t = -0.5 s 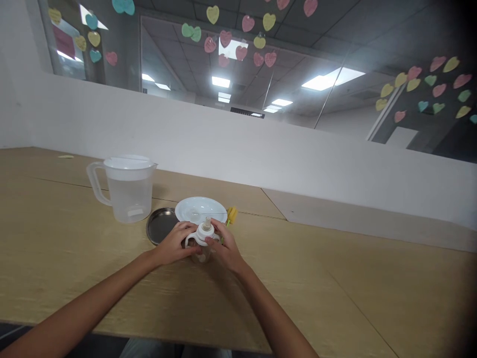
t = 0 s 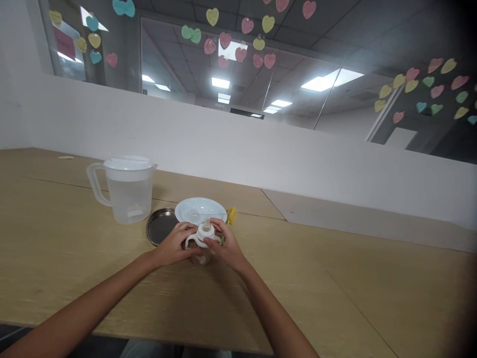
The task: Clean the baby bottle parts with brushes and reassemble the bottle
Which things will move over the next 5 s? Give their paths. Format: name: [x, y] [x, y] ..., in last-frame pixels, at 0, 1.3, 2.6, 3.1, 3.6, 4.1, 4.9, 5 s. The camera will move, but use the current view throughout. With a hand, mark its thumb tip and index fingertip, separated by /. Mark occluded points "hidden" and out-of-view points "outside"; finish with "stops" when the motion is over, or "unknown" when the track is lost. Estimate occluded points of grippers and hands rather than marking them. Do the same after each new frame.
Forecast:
white bottle collar with nipple: [206, 231] [234, 216] [241, 217] [231, 219] [221, 222] stops
right hand: [204, 240]/[207, 223] [227, 220]/[243, 215] [231, 215]/[248, 221] [223, 219]/[238, 220] [216, 226]/[224, 218] [217, 224]/[225, 217] [221, 219]/[228, 226] [225, 217]/[228, 230]

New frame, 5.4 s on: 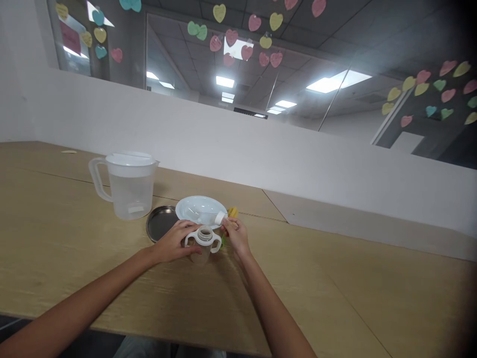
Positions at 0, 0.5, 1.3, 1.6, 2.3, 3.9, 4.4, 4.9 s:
white bottle collar with nipple: [220, 218] [220, 213] [221, 216] [219, 217] [232, 210] hidden hidden [223, 220]
right hand: [224, 217]/[226, 222] [223, 220]/[226, 215] [228, 222]/[222, 222] [228, 226]/[217, 222] [237, 218]/[234, 215] [227, 221]/[227, 217] stops

